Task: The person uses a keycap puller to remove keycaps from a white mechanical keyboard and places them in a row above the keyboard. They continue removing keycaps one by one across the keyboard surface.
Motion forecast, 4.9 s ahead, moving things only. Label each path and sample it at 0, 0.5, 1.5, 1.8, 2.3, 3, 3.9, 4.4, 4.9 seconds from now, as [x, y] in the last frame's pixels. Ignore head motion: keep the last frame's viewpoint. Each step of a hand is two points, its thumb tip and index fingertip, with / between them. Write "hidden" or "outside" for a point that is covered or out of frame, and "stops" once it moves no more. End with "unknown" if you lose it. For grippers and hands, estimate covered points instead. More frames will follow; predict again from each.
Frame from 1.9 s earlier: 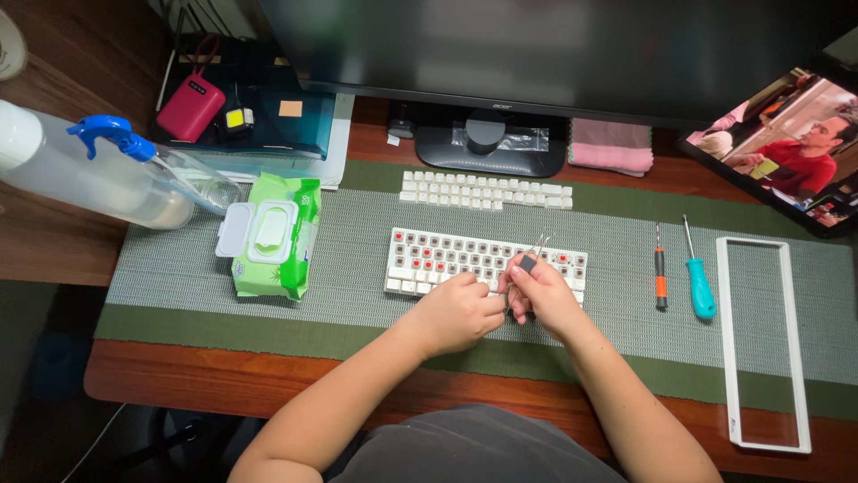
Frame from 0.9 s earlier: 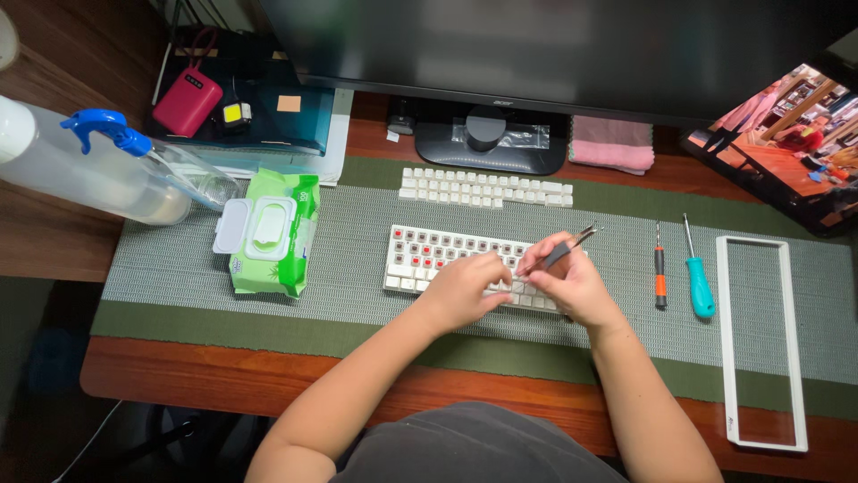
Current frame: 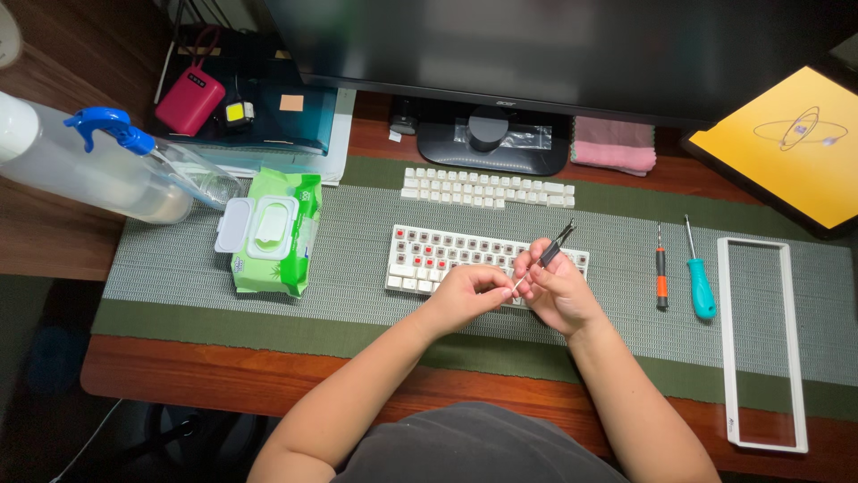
grey wire keycap puller: [548, 254] [539, 257] [536, 267] [532, 272] [545, 267] [535, 274] [535, 287] [543, 293] [516, 297]
left hand: [507, 293]/[514, 294] [503, 303]/[505, 302] [496, 302]/[495, 297] [492, 306]/[486, 302] [502, 304]/[497, 296] [492, 305]/[506, 279] [488, 306]/[510, 276] [489, 304]/[515, 271] [489, 271]/[479, 267]
right hand: [534, 267]/[535, 257] [530, 273]/[528, 264] [512, 282]/[532, 259] [508, 292]/[524, 269] [520, 299]/[534, 266] [517, 285]/[519, 267] [527, 287]/[518, 278] [526, 290]/[525, 280] [509, 293]/[501, 278]

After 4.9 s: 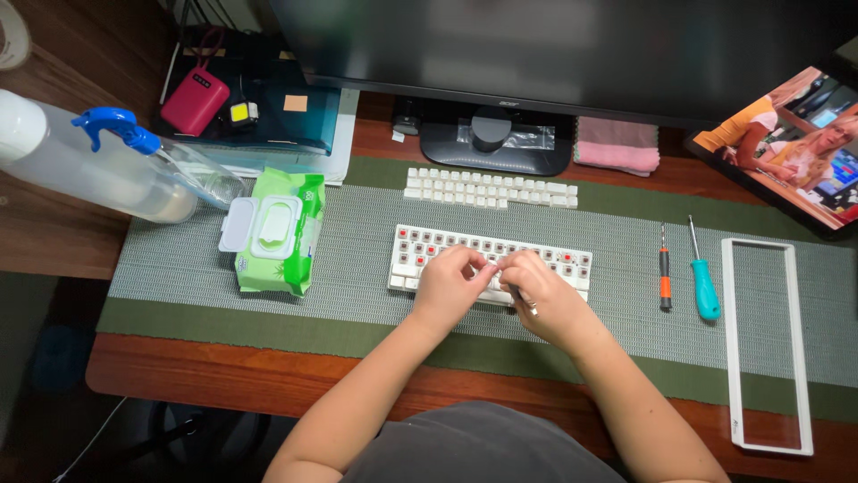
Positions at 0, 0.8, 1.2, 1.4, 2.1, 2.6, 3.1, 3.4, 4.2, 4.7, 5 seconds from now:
grey wire keycap puller: [519, 295] [503, 300] [548, 264] [566, 258] [575, 255] [575, 255] [574, 256] [576, 251] [556, 274] [553, 273] [550, 283]
small white keycap: [491, 270] [481, 272] [479, 253] [481, 220] [510, 199] stops
left hand: [491, 270]/[482, 266] [486, 284]/[476, 281] [480, 262]/[469, 256] [484, 226]/[475, 224] [496, 224]/[501, 218] [517, 212]/[515, 200] [512, 209]/[513, 196] [521, 220]/[515, 209] [518, 295]/[518, 280] [523, 296]/[529, 276] [521, 298]/[535, 273]
right hand: [512, 291]/[503, 277] [502, 300]/[487, 279] [528, 270]/[542, 259] [546, 264]/[559, 251] [556, 261]/[570, 246] [558, 258]/[569, 244] [557, 260]/[568, 244] [557, 259]/[569, 243] [540, 283]/[544, 270] [542, 282]/[539, 272] [544, 288]/[535, 276]

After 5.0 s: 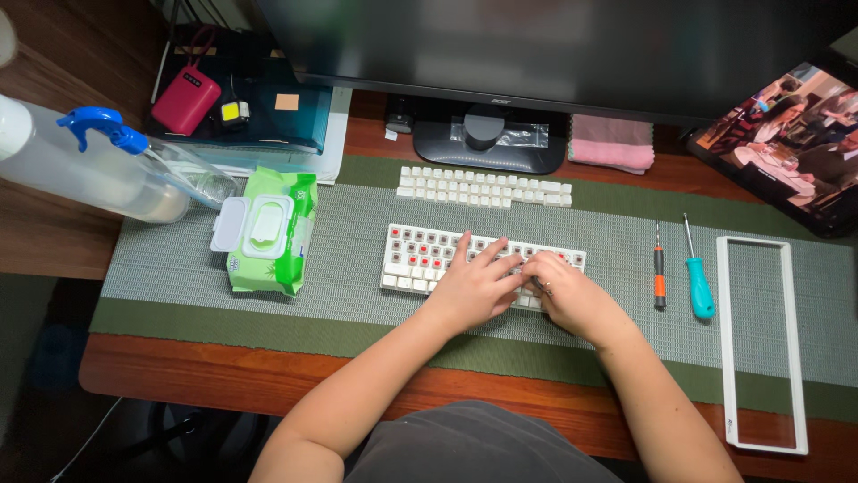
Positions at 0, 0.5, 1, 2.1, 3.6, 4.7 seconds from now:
grey wire keycap puller: [539, 284] [538, 288] [521, 298] [558, 255] [572, 253] [557, 269]
small white keycap: hidden [502, 268] [498, 276] [476, 216] [520, 206] [519, 206]
left hand: [511, 299]/[525, 274] [502, 278]/[499, 258] [496, 266]/[492, 267] [478, 222]/[472, 217] [510, 212]/[515, 203] [515, 307]/[518, 281]
right hand: [533, 289]/[524, 277] [525, 287]/[521, 273] [507, 287]/[506, 274] [532, 265]/[553, 249] [547, 262]/[567, 246] [544, 284]/[544, 266]

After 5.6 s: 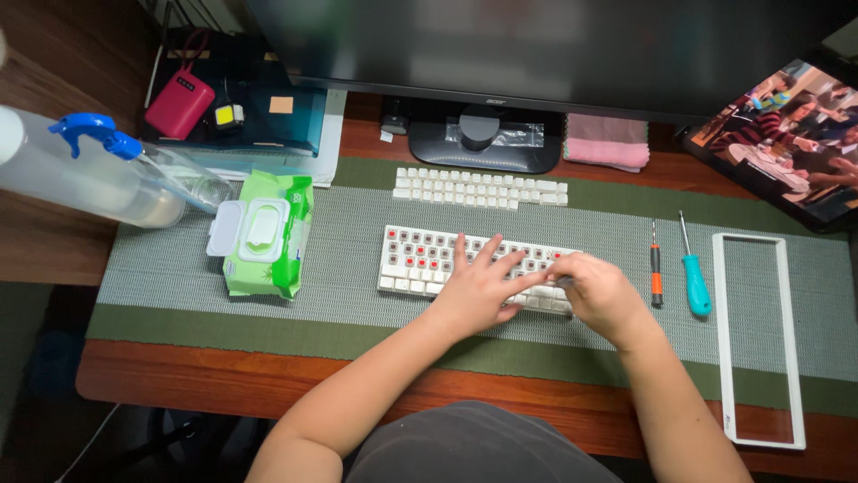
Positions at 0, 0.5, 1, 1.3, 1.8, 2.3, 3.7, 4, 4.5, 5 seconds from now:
grey wire keycap puller: [563, 280] [552, 261] [555, 259] [561, 261] [565, 258] [598, 257] [609, 254] [585, 269] [595, 278] [577, 281]
small white keycap: hidden [524, 279] [525, 283] [520, 287] [513, 284] [485, 222] [527, 203] stops
left hand: [516, 310]/[539, 274] [515, 296]/[521, 285] [516, 295]/[520, 286] [515, 296]/[519, 281] [512, 294]/[516, 274] [480, 224]/[490, 222] [524, 212]/[532, 203] [527, 251]/[527, 236] [548, 296]/[550, 275] [550, 289]/[544, 283]
right hand: [561, 279]/[551, 269] [538, 277]/[544, 254] [531, 284]/[543, 258] [535, 288]/[551, 259] [534, 285]/[553, 256] [561, 281]/[587, 252] [571, 275]/[597, 249] [563, 282]/[573, 262] [573, 288]/[580, 270] [560, 290]/[561, 270]

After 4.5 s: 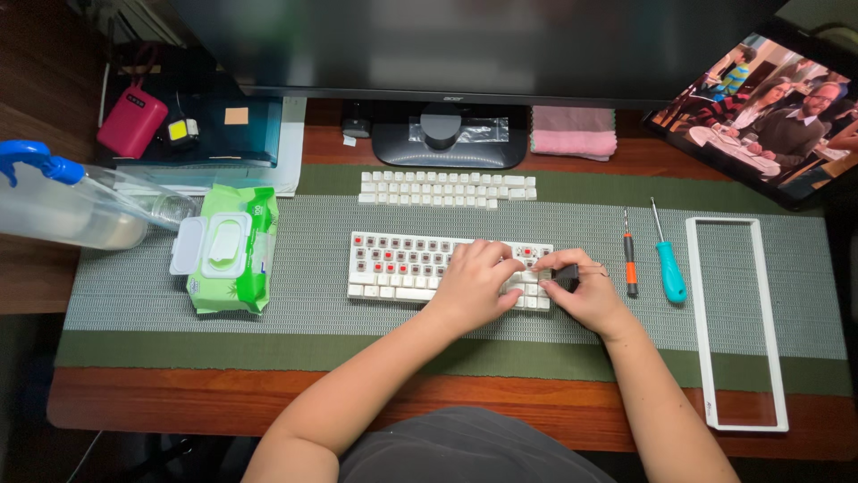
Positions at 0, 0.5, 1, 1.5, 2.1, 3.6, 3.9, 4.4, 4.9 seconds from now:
grey wire keycap puller: [564, 272] [546, 277] [549, 277] [543, 277] [545, 285] [565, 310] [553, 285] [505, 302] [491, 290]
wide white keycap: [535, 276] hidden hidden hidden hidden hidden [533, 279] [475, 273] [463, 283]
left hand: [517, 294]/[517, 273] [520, 286]/[513, 281] [513, 285]/[506, 281] [508, 288]/[512, 270] [510, 303]/[518, 282] [518, 312]/[532, 278] [516, 300]/[526, 271] [474, 267]/[472, 255] [465, 270]/[471, 257]
right hand: [544, 284]/[550, 265] [530, 287]/[530, 267] [531, 285]/[538, 270] [526, 286]/[528, 268] [532, 291]/[531, 273] [537, 304]/[546, 292] [531, 288]/[536, 276] [483, 293]/[484, 278] [468, 296]/[474, 283]

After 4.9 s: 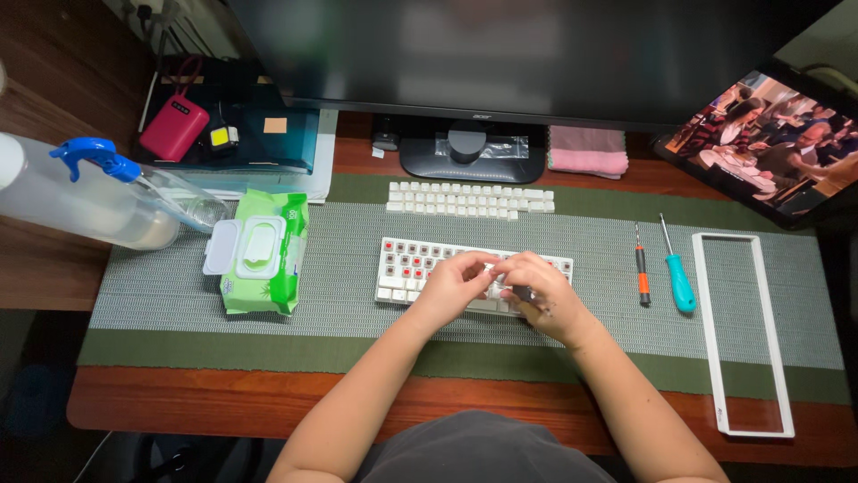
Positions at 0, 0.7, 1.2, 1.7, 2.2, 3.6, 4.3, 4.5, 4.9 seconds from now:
grey wire keycap puller: [524, 293] [596, 267] [630, 266] [633, 266] [635, 265] [579, 288] [574, 277] [567, 274] [558, 261]
wide white keycap: [495, 286] [487, 250] [533, 233] [537, 228] [536, 214] stops
white keycap: hidden hidden hidden hidden hidden hidden [554, 279] [530, 262] [527, 270]
left hand: [493, 275]/[498, 263] [489, 259]/[489, 246] [529, 236]/[531, 228] [536, 238]/[533, 224] [532, 225]/[527, 208] [554, 316]/[567, 287] [543, 283]/[547, 272] [522, 270]/[529, 261] [520, 276]/[522, 265]
right hand: [500, 298]/[508, 285] [569, 269]/[575, 259] [604, 269]/[609, 257] [606, 267]/[610, 257] [608, 266]/[613, 257] [564, 293]/[572, 282] [555, 276]/[557, 270] [545, 273]/[548, 271] [546, 272]/[543, 267]

